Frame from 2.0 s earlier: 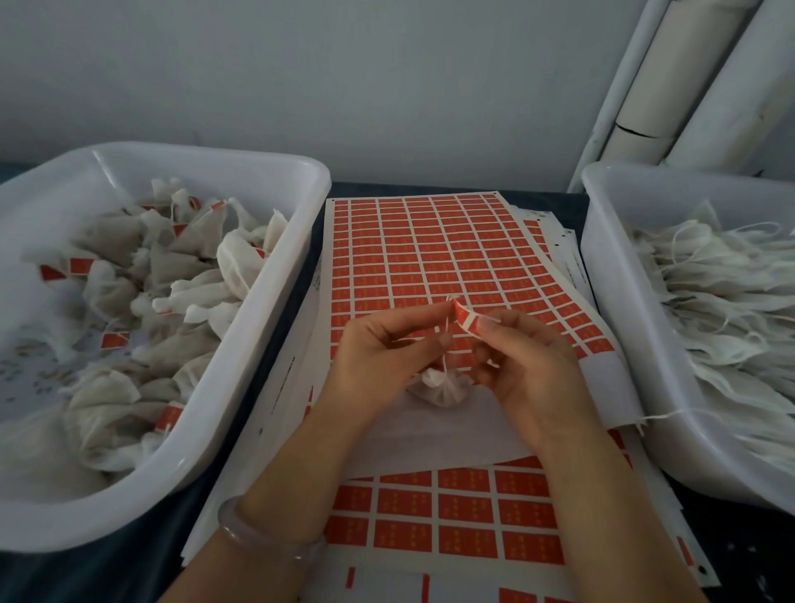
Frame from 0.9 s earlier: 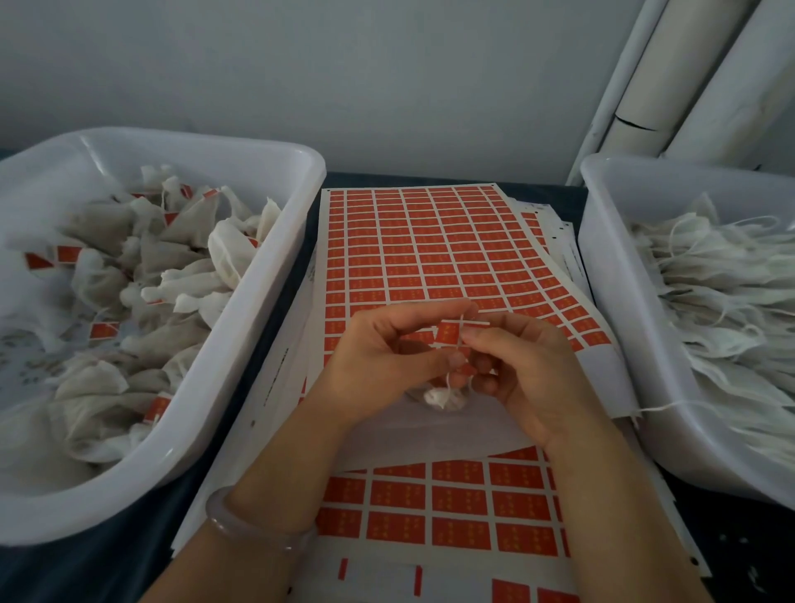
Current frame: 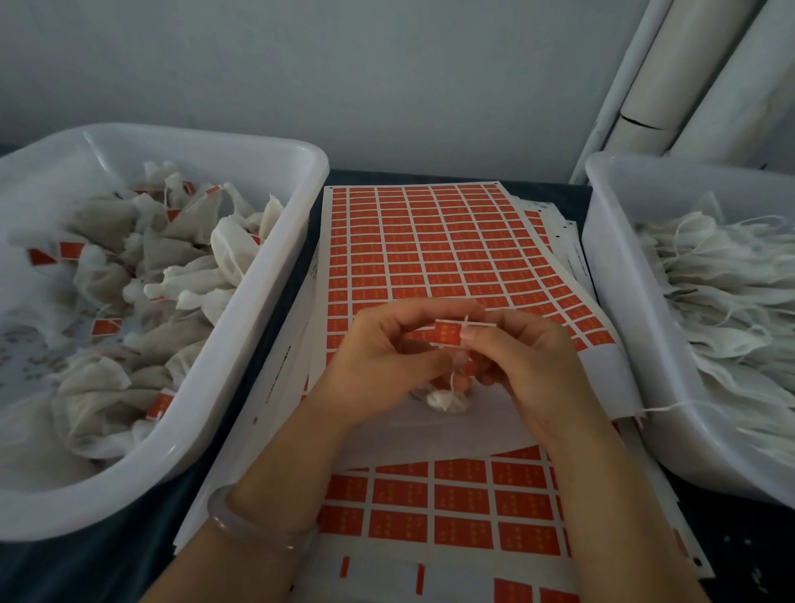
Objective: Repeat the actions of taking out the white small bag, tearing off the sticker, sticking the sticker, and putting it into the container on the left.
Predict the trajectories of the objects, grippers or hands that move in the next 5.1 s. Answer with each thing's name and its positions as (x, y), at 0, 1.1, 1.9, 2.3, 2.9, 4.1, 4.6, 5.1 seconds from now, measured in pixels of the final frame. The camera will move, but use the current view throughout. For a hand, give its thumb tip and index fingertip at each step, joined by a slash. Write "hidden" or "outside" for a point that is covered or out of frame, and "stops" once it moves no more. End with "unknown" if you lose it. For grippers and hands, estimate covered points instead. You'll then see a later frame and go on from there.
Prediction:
small white drawstring bag: (446, 399) (441, 386) (440, 382) (439, 380) (440, 382) (243, 178) (241, 217) (241, 217)
red label sticker: (453, 333) (458, 325) (456, 316) (452, 309) (453, 306) (271, 164) (264, 219) (264, 219)
left hand: (465, 352)/(478, 300) (442, 319)/(453, 308) (445, 322)/(442, 291) (442, 313)/(441, 285) (444, 314)/(443, 286) (287, 231)/(248, 173) (409, 268)/(406, 213) (651, 310)/(699, 274)
right hand: (460, 326)/(443, 323) (439, 337)/(452, 307) (449, 323)/(451, 314) (456, 311)/(453, 291) (457, 309)/(466, 292) (261, 164)/(267, 134) (424, 208)/(431, 189) (725, 356)/(684, 311)

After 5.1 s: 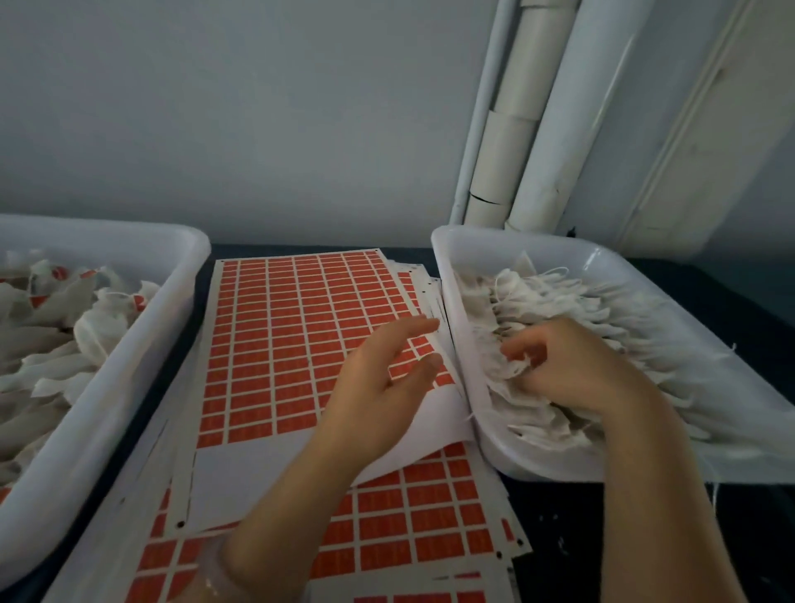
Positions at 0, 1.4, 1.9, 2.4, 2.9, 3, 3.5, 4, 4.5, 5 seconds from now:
small white drawstring bag: (512, 364) (291, 410) (302, 387) (328, 366) (303, 363) (309, 365) (335, 403) (312, 394) (309, 383) (307, 409)
left hand: (443, 348)/(456, 321) (304, 356)/(310, 361) (299, 350)/(317, 353) (335, 368)/(345, 354) (315, 365)/(309, 352) (320, 373)/(313, 351) (311, 382)/(312, 384) (310, 354)/(325, 386) (312, 367)/(321, 360) (317, 366)/(331, 360)
right hand: (519, 374)/(493, 345) (356, 336)/(349, 346) (313, 354)/(301, 404) (338, 352)/(317, 374) (316, 371)/(310, 383) (317, 370)/(314, 381) (332, 366)/(333, 377) (304, 383)/(303, 387) (306, 389)/(315, 391) (298, 410)/(299, 412)

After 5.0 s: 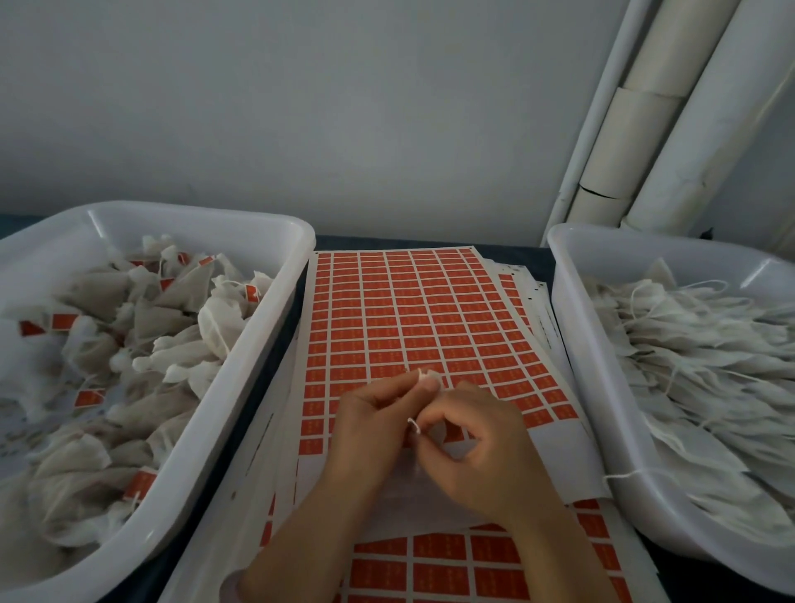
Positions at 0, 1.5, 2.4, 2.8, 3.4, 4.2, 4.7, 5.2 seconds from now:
small white drawstring bag: (420, 429) (429, 450) (432, 446) (425, 448) (420, 432) (420, 446) (400, 439) (343, 405)
left hand: (433, 381)/(446, 375) (439, 392)/(444, 401) (443, 394)/(446, 403) (428, 392)/(440, 387) (420, 391)/(433, 400) (445, 404)/(453, 404) (417, 398)/(417, 424) (347, 336)/(353, 359)
right hand: (411, 430)/(410, 431) (435, 397)/(419, 386) (435, 400)/(434, 412) (438, 401)/(434, 407) (429, 395)/(424, 388) (449, 376)/(449, 380) (464, 369)/(457, 373) (392, 419)/(396, 387)

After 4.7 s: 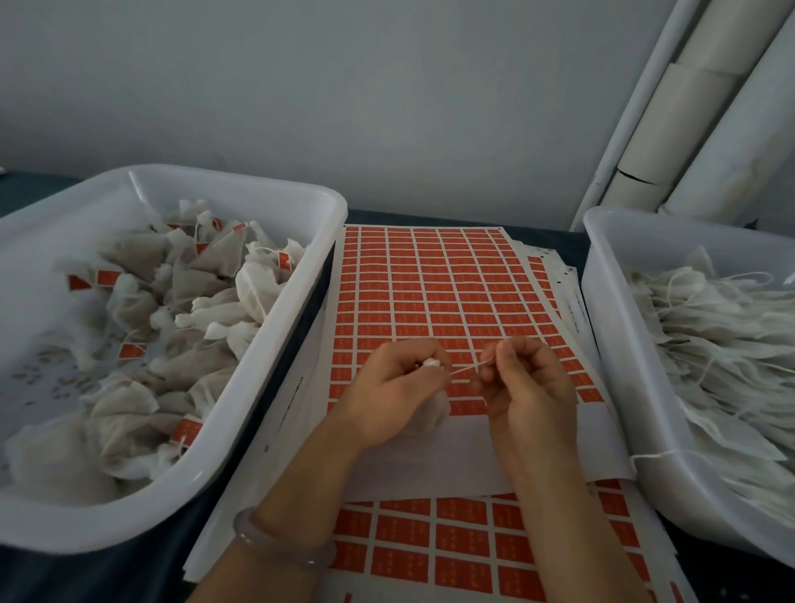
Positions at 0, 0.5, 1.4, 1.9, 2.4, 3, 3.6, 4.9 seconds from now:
small white drawstring bag: (430, 407) (376, 371) (402, 394) (420, 410) stops
sheet of red stickers: (448, 323) (448, 323) (421, 330) (420, 328) (417, 321) stops
left hand: (449, 368)/(447, 393) (381, 305)/(385, 328) (422, 350)/(402, 289) (488, 368)/(491, 331) (484, 361)/(478, 320) (474, 354)/(472, 331) (463, 343)/(474, 336) (438, 326)/(452, 333)
right hand: (495, 344)/(489, 347) (420, 389)/(424, 359) (495, 376)/(529, 347) (522, 355)/(518, 335) (508, 346)/(481, 342) (476, 358)/(455, 349) (491, 369)/(470, 349) (481, 352)/(480, 358)

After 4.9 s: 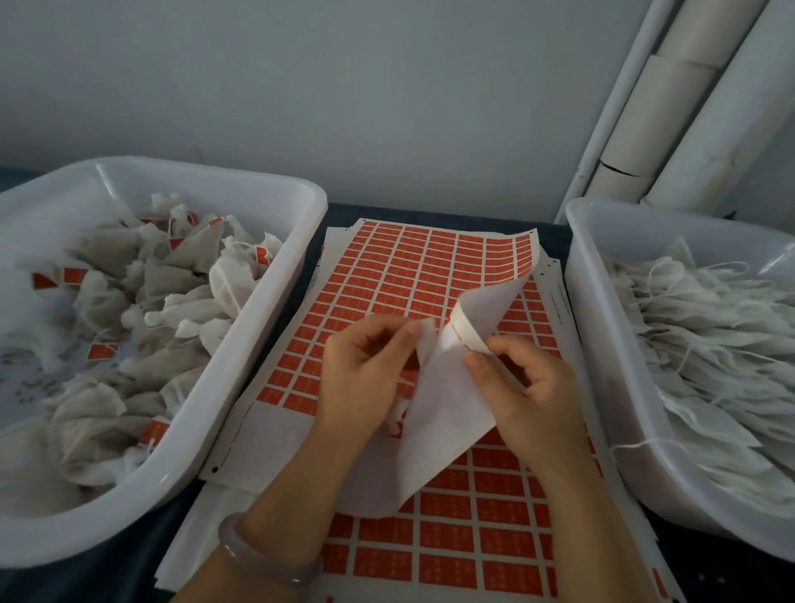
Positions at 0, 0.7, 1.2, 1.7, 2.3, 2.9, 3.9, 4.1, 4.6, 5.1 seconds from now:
small white drawstring bag: (397, 413) (397, 413) (397, 413) (386, 410) (388, 399) (400, 418) (409, 424) (409, 421) (407, 415) (406, 413)
red label sticker: (425, 338) (442, 351) (451, 350) (444, 348) (475, 327) (435, 352) (430, 364) (429, 362) (443, 353) (444, 344)
left hand: (418, 319)/(432, 326) (439, 333)/(429, 309) (395, 310)/(392, 325) (431, 389)/(384, 381) (401, 334)/(376, 324) (431, 370)/(456, 334) (437, 384)/(458, 331) (439, 380)/(459, 326) (444, 364)/(449, 309) (436, 349)/(439, 343)
right hand: (461, 345)/(460, 351) (459, 334)/(416, 361) (454, 354)/(452, 345) (451, 354)/(448, 351) (473, 339)/(472, 331) (444, 353)/(459, 333) (433, 360)/(457, 335) (433, 355)/(458, 332) (445, 352)/(466, 336) (444, 350)/(449, 330)

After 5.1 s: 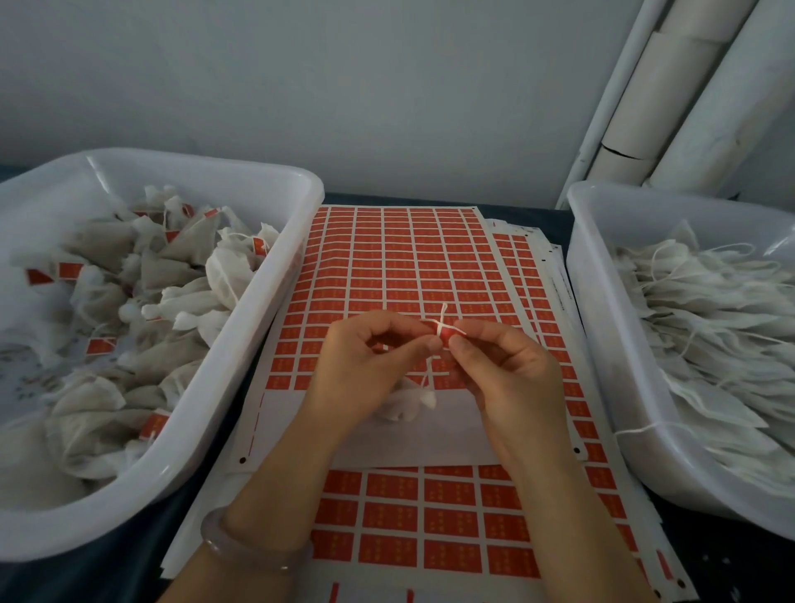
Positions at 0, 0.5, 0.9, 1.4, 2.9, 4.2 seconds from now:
small white drawstring bag: (407, 402) (408, 401) (408, 399) (409, 399) (418, 408) (304, 232)
red label sticker: (445, 332) (443, 332) (444, 330) (446, 333) (439, 339) (333, 211)
left hand: (437, 338)/(440, 331) (436, 336)/(444, 321) (435, 331)/(445, 319) (436, 332)/(449, 324) (435, 335)/(441, 340) (292, 278)/(329, 280)
right hand: (445, 338)/(450, 317) (440, 341)/(441, 328) (441, 340)/(449, 325) (446, 337)/(462, 328) (440, 335)/(440, 338) (304, 218)/(313, 204)

